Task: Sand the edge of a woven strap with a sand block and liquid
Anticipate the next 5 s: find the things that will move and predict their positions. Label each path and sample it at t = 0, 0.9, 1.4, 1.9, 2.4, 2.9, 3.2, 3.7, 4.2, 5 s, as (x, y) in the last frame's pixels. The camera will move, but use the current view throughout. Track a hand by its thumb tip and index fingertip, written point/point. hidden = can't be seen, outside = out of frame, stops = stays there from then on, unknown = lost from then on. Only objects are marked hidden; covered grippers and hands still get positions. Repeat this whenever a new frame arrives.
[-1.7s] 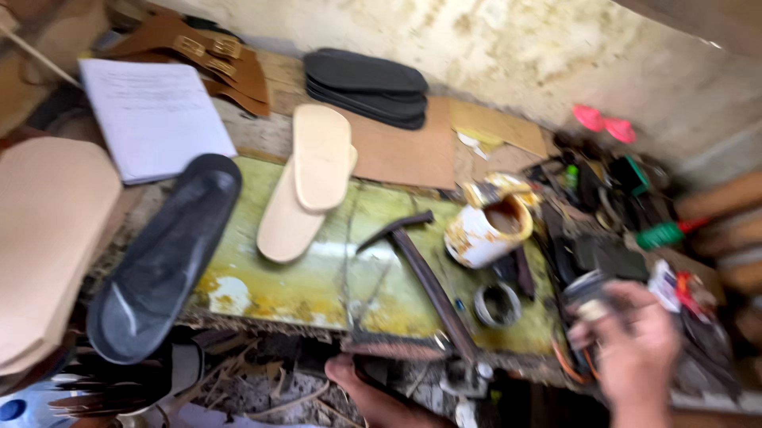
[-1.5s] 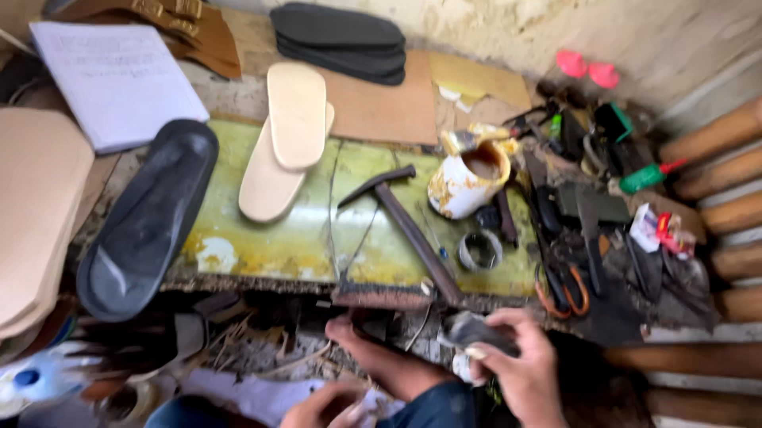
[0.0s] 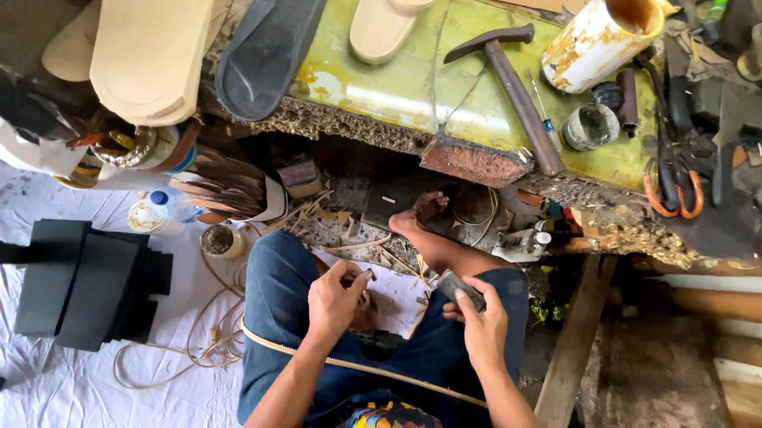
dark grey sanding block: (458, 290) (385, 340) (450, 325) (486, 211) (434, 246) (474, 227) (471, 225) (428, 241) (606, 215) (614, 105)
long tan woven strap: (363, 369) (363, 369) (305, 297) (195, 261) (423, 238) (453, 234) (441, 232) (415, 227) (417, 223) (417, 217)
left hand: (368, 277)/(359, 283) (245, 330)/(277, 366) (154, 247)/(180, 243) outside (423, 271)/(438, 297) (451, 254)/(456, 257) (441, 247)/(445, 247) (410, 246)/(412, 242) (418, 237)/(420, 229) (413, 232)/(420, 210)
right hand: (460, 293)/(462, 280) (378, 363)/(376, 334) (449, 339)/(444, 314) (476, 223)/(481, 206) (457, 235)/(425, 233) (487, 227)/(477, 234) (478, 235)/(467, 232) (424, 252)/(420, 255) (593, 225)/(622, 209) (611, 111)/(617, 115)

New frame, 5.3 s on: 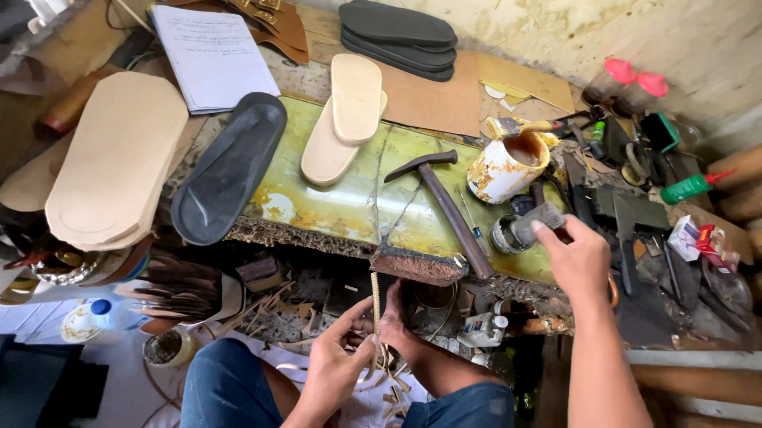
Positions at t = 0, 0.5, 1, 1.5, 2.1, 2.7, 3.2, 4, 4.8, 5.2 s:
dark grey sanding block: (537, 224) (433, 291) (422, 286) (419, 318) (423, 363) (389, 377) (395, 372) (558, 223) (430, 293) (431, 322)
long tan woven strap: (376, 321) (390, 326) (390, 329) (387, 328) (388, 330) (398, 299) (393, 303) (401, 295) stops
left hand: (371, 339)/(374, 298) (388, 337)/(391, 298) (389, 339)/(392, 301) (385, 336)/(383, 296) (385, 333)/(385, 294) (390, 285)/(395, 259) (392, 332)/(394, 330) (398, 317)/(396, 296) stops
right hand: (542, 223)/(547, 227) (441, 296)/(440, 296) (422, 289)/(426, 300) (419, 323)/(419, 325) (425, 369)/(426, 372) (398, 375)/(384, 362) (406, 370)/(395, 353) (565, 230)/(567, 230) (435, 295)/(432, 298) (435, 326)/(433, 339)

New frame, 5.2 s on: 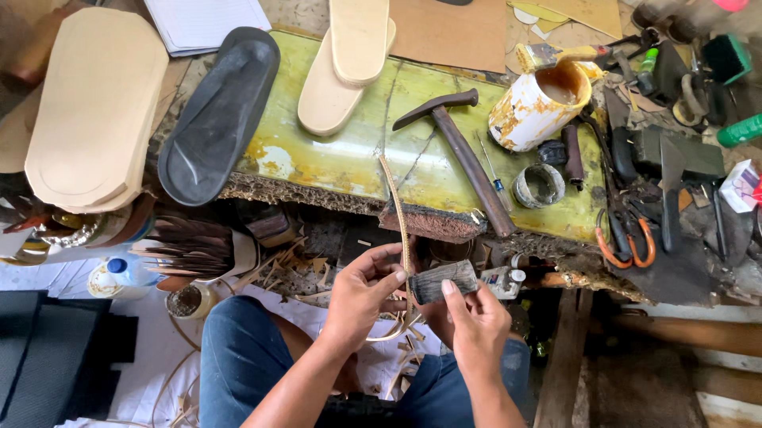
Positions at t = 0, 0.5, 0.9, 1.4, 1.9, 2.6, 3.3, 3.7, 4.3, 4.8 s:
dark grey sanding block: (443, 282) (448, 313) (426, 341) (401, 306) (398, 315) (589, 164) (459, 214) (457, 257) (460, 312) (411, 311)
long tan woven strap: (406, 252) (408, 252) (418, 245) (413, 211) (411, 216) (422, 216) (423, 224) (421, 226) (430, 227) (435, 209)
left hand: (403, 272)/(404, 250) (404, 270)/(407, 248) (413, 245)/(414, 221) (407, 157)/(407, 139) (403, 267)/(409, 260) (415, 270)/(415, 256) (417, 275)/(420, 244) (417, 275)/(421, 243) (424, 273)/(427, 243) (433, 232)/(432, 210)
right hand: (448, 286)/(446, 300) (452, 316)/(451, 316) (440, 331)/(416, 305) (416, 306)/(403, 297) (411, 317)/(415, 324) (585, 173)/(590, 180) (467, 216)/(466, 234) (464, 260)/(469, 285) (463, 319)/(462, 322) (427, 313)/(416, 299)

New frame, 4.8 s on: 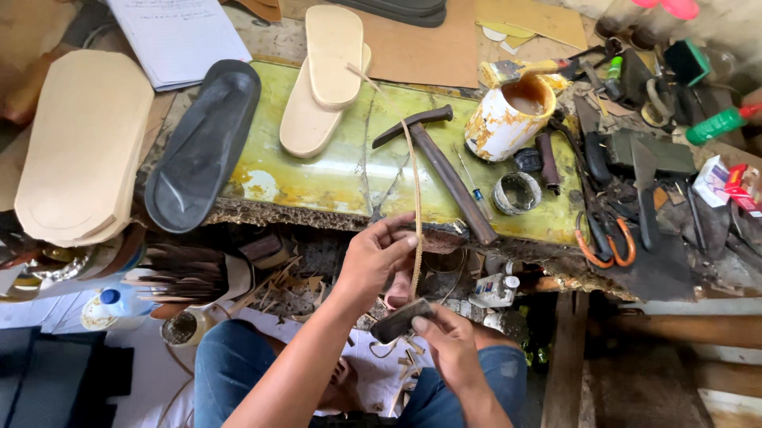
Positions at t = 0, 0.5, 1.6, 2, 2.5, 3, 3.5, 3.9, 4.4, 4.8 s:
dark grey sanding block: (401, 321) (408, 335) (453, 312) (418, 344) (410, 318) (554, 186) (564, 181) (442, 245) (433, 270) (436, 312)
long tan woven strap: (418, 220) (411, 225) (415, 230) (420, 221) (424, 218) (409, 208) (410, 206) (407, 213) (407, 218) (407, 220)
left hand: (416, 242)/(416, 221) (414, 301)/(416, 295) (412, 274)/(417, 262) (416, 240)/(419, 228) (397, 327)/(408, 308) (395, 330)/(401, 323) (396, 328)/(399, 305) (397, 325)/(400, 306) (396, 324)/(400, 303) (395, 321)/(401, 299)
right hand: (416, 322)/(405, 309) (423, 337)/(414, 329) (460, 321)/(455, 327) (429, 342)/(420, 330) (425, 323)/(415, 315) (558, 196)/(562, 192) (574, 189)/(576, 189) (452, 248)/(453, 262) (442, 271)/(444, 291) (444, 317)/(443, 330)

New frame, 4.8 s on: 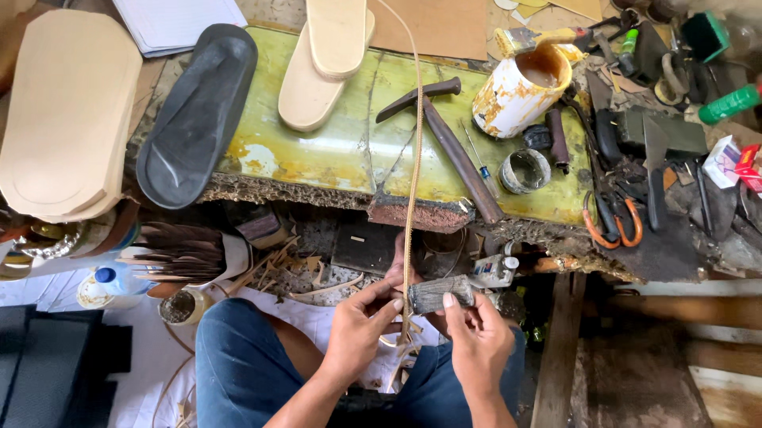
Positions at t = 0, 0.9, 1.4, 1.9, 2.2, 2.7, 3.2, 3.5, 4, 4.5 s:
dark grey sanding block: (441, 294) (395, 308) (416, 305) (559, 197) (546, 151) (469, 226) (446, 217) (438, 254) (436, 296) (437, 339)
long tan woven strap: (412, 200) (417, 177) (430, 173) (419, 177) (422, 176) (418, 183) (419, 192) (417, 194) (414, 217) (413, 226)
left hand: (399, 303)/(404, 280) (410, 198)/(414, 181) (386, 292)/(401, 268) (396, 344)/(402, 338) (395, 348)/(398, 322) (393, 350)/(399, 318) (388, 347)/(397, 320) (391, 350)/(397, 322) (395, 350)/(403, 320) (397, 350)/(404, 318)
right hand: (449, 299)/(447, 311) (410, 306)/(402, 296) (432, 307)/(423, 298) (564, 205)/(565, 208) (558, 153)/(564, 147) (487, 229)/(494, 239) (454, 218)/(460, 233) (446, 255)/(450, 270) (444, 299)/(450, 315) (446, 342)/(451, 359)

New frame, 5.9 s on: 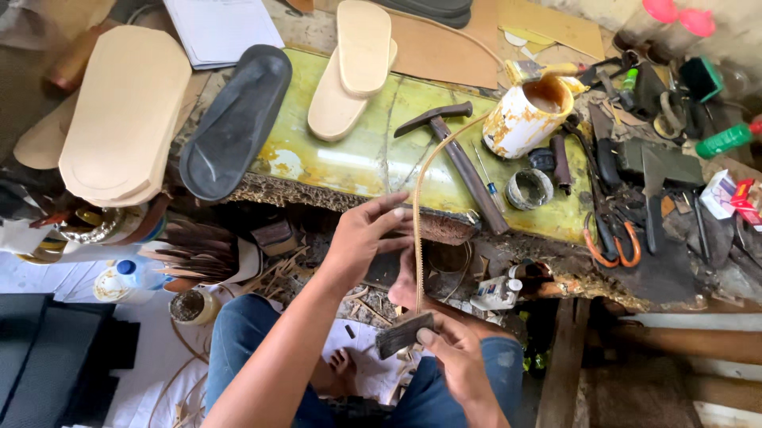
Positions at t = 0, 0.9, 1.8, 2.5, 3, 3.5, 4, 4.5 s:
dark grey sanding block: (404, 335) (568, 177) (436, 220) (433, 252) (432, 282) (431, 297) (432, 317) (428, 330)
long tan woven strap: (417, 202) (398, 194) (405, 204) (398, 208) (394, 212) (390, 218) (383, 218) (376, 220)
left hand: (402, 217)/(408, 201) (395, 326)/(395, 312) (397, 330)/(394, 286) (398, 326)/(395, 283) (400, 322)/(395, 275) (389, 314)/(392, 267) (388, 296)/(386, 254) (386, 285)/(382, 246)
right hand: (421, 334)/(407, 327) (578, 183)/(582, 182) (450, 222)/(452, 237) (447, 253)/(447, 261) (446, 285)/(445, 294) (444, 302)/(442, 310) (446, 327)/(448, 331) (442, 336)/(446, 355)

